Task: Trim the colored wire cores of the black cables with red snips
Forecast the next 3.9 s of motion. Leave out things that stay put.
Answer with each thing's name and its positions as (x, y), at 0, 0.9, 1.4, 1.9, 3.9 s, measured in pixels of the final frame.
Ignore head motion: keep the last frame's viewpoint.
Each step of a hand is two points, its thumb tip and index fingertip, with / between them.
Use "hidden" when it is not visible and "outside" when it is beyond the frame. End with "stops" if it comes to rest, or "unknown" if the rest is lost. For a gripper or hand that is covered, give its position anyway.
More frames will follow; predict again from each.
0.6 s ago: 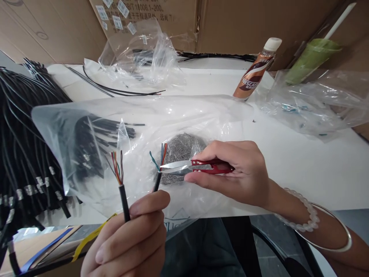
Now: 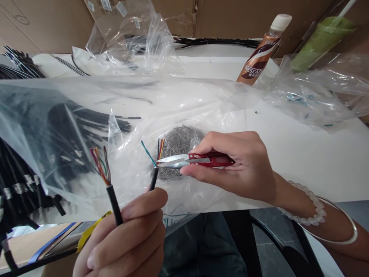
red thread snips: (196, 160) (200, 160) (196, 162) (199, 156) (200, 170)
black cable with two stripped ends: hidden hidden (150, 206) (142, 204) hidden
right hand: (177, 172)/(200, 167) (179, 168)/(204, 165) (179, 168)/(199, 163) (179, 165)/(200, 158) (183, 189)/(206, 170)

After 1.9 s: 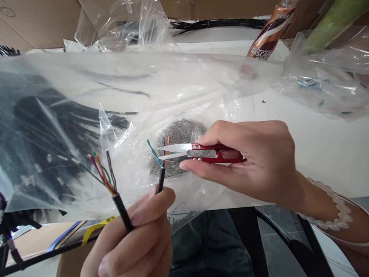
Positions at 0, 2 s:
red thread snips: (199, 152) (202, 169)
right hand: (177, 164)/(201, 155) (181, 193)/(209, 168)

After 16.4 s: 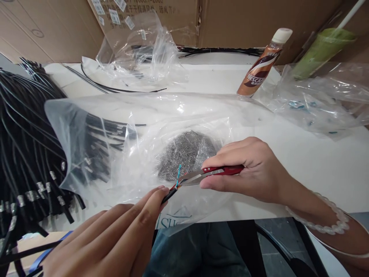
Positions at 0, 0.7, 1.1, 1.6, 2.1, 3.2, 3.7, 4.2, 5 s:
red thread snips: (210, 172) (206, 172) (204, 173) (202, 186) (210, 176) (223, 162) (202, 167) (220, 151) (247, 133)
black cable with two stripped ends: (168, 196) (166, 194) (167, 192) (168, 192) (170, 188) (177, 197) (158, 234) hidden (158, 273)
left hand: (146, 213)/(168, 199) (144, 211)/(161, 198) (152, 215)/(165, 199) (154, 205)/(165, 201) (160, 205)/(168, 193) (184, 216)/(184, 187) unknown
right hand: (196, 185)/(214, 184) (190, 182)/(206, 185) (189, 180)/(203, 181) (188, 198)/(199, 184) (194, 184)/(221, 187) (207, 176)/(218, 164) (196, 180)/(200, 156) (216, 162)/(213, 148) (238, 139)/(232, 133)

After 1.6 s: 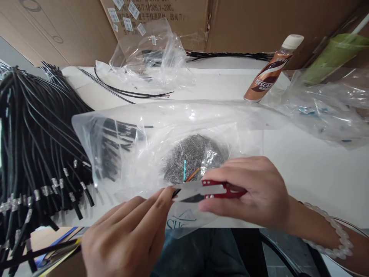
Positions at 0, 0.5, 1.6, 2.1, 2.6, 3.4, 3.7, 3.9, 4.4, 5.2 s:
red thread snips: (210, 190) (218, 180) (232, 166) (211, 171) (230, 156) (258, 139) (253, 171) (222, 204) (200, 176) (200, 179)
black cable with two stripped ends: (175, 193) (177, 190) (185, 199) (168, 235) hidden (168, 273) (162, 234) (157, 207) (168, 195) (165, 194)
left hand: (162, 206)/(172, 202) (167, 206)/(175, 194) (191, 219)/(192, 189) unknown
right hand: (197, 201)/(207, 188) (203, 187)/(228, 191) (217, 180)/(227, 168) (207, 184)/(209, 160) (226, 167)/(223, 152) (249, 145)/(242, 138) (253, 188)/(240, 161) (219, 209)/(219, 178) (203, 177)/(209, 166) (209, 169)/(209, 175)

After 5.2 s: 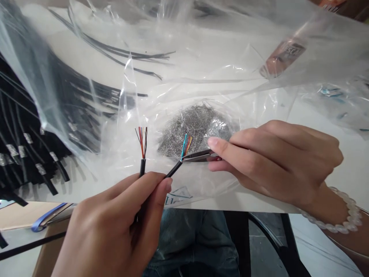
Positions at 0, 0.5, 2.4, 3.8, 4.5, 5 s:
red thread snips: (203, 156) (200, 161) (207, 154) (205, 206) (202, 208) (193, 204)
left hand: (164, 187)/(165, 195) (162, 192)/(161, 204) unknown
right hand: (217, 145)/(215, 153) (206, 146)/(216, 157) (198, 156)/(205, 151) (201, 164)/(191, 162) (206, 178)/(196, 170) (188, 177)/(191, 168)

